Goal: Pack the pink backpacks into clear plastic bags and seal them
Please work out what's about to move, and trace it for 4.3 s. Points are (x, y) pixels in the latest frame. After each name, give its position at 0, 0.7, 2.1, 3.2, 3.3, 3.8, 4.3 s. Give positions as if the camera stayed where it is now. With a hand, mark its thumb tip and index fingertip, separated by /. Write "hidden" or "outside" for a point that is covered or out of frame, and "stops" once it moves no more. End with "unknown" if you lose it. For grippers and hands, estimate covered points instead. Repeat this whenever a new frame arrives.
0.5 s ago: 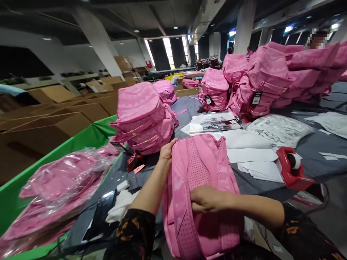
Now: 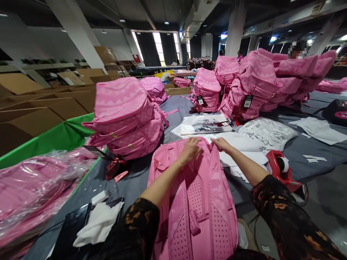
pink backpack: (194, 202) (193, 204) (192, 205) (198, 202) (196, 197) (199, 203) (191, 183)
left hand: (200, 148)/(201, 143) (210, 147)/(212, 142) (167, 143)/(167, 146) (193, 158)/(186, 150) (197, 160)/(189, 151) (192, 157)/(189, 150) (187, 148)/(188, 145)
right hand: (211, 137)/(213, 142) (215, 146)/(218, 145) (188, 148)/(185, 141) (188, 152)/(189, 148) (190, 151)/(188, 148) (201, 147)/(198, 142) (188, 163)/(184, 157)

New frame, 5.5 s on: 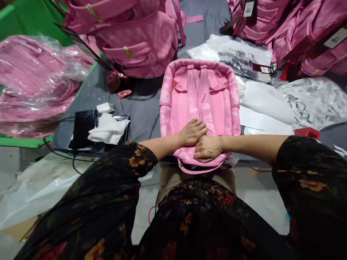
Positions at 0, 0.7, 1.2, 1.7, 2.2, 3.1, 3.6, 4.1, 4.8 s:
pink backpack: (200, 112) (200, 145) (200, 146) (200, 140) (202, 146) (200, 151) stops
clear plastic bag: hidden hidden (223, 66) (221, 70) (220, 58) (207, 113) (206, 110) (208, 71) (197, 95)
left hand: (203, 135)/(204, 135) (206, 147)/(206, 134) (206, 122)/(206, 107) (206, 122)/(206, 107) (210, 115)/(208, 107) (216, 148)/(212, 138) (161, 108)/(164, 105) unknown
right hand: (195, 159)/(198, 157) (201, 114)/(197, 106) (226, 76)/(224, 75) (234, 71)/(233, 76) (224, 80)/(223, 85) (251, 95)/(241, 103) (248, 126)/(246, 124) (265, 62)/(265, 75) (227, 106)/(226, 103)

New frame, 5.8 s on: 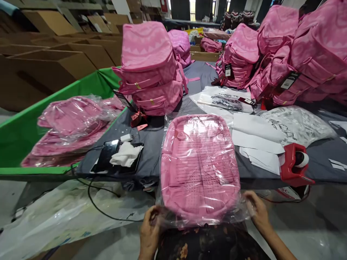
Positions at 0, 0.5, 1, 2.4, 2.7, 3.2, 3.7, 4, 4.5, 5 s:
pink backpack: (200, 168) (198, 154) (197, 134) stops
clear plastic bag: (200, 172) (198, 154) (196, 139) (195, 140) (193, 142) (201, 145) (199, 143) (199, 144) stops
left hand: (159, 213)/(161, 209) (173, 189)/(175, 190) (177, 180)/(183, 185) (223, 197)/(220, 199) (221, 183)/(235, 181) (233, 146)/(229, 148) (241, 138)/(239, 132) (202, 200)/(209, 203) (148, 199)/(144, 210) (143, 194)/(151, 193)
right hand: (244, 200)/(242, 200) (228, 184)/(234, 190) (232, 173)/(232, 174) (234, 214)/(230, 212) (233, 154)/(230, 151) (262, 156)/(254, 153) (254, 175)/(250, 170) (254, 190)/(254, 189) (259, 191)/(261, 193) (259, 180)/(254, 177)

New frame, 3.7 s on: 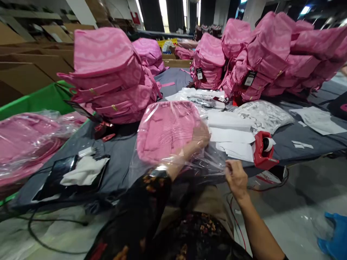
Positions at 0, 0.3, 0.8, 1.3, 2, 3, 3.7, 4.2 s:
left hand: (213, 133)/(211, 128) (176, 203)/(181, 205) (110, 217)/(107, 233) (104, 213)/(119, 210) (116, 204)/(115, 195) (174, 179)/(168, 173) (170, 162)/(167, 165) (170, 163)/(164, 168)
right hand: (227, 166)/(223, 162) (231, 182)/(231, 181) (235, 182)/(238, 183) (232, 171)/(230, 169) (228, 168)/(231, 166) (225, 152)/(227, 156) (226, 154)/(226, 157) (256, 155)/(257, 155)

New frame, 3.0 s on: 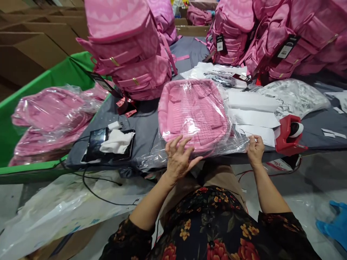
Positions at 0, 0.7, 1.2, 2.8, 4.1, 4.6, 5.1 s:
left hand: (199, 155)/(194, 149) (194, 139)/(191, 143) (193, 141)/(188, 145) (195, 139)/(191, 143) (170, 138)/(166, 143) stops
right hand: (250, 134)/(249, 138) (250, 136)/(248, 139) (283, 139)/(283, 139) (207, 140)/(218, 134) (204, 145)/(209, 143) (305, 142)/(304, 144) (310, 146)/(309, 152)

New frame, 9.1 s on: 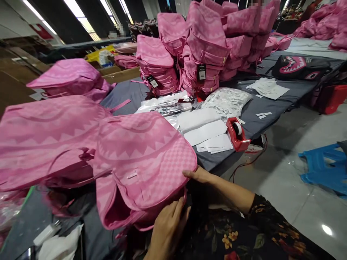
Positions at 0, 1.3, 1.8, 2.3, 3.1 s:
pink backpack: (142, 166) hidden hidden (171, 175) (176, 172)
pink backpack: (46, 141) (46, 141) (46, 141) (46, 141) (69, 138)
right hand: (179, 175)/(177, 167) (246, 116)/(247, 118) (242, 118)/(245, 123) unknown

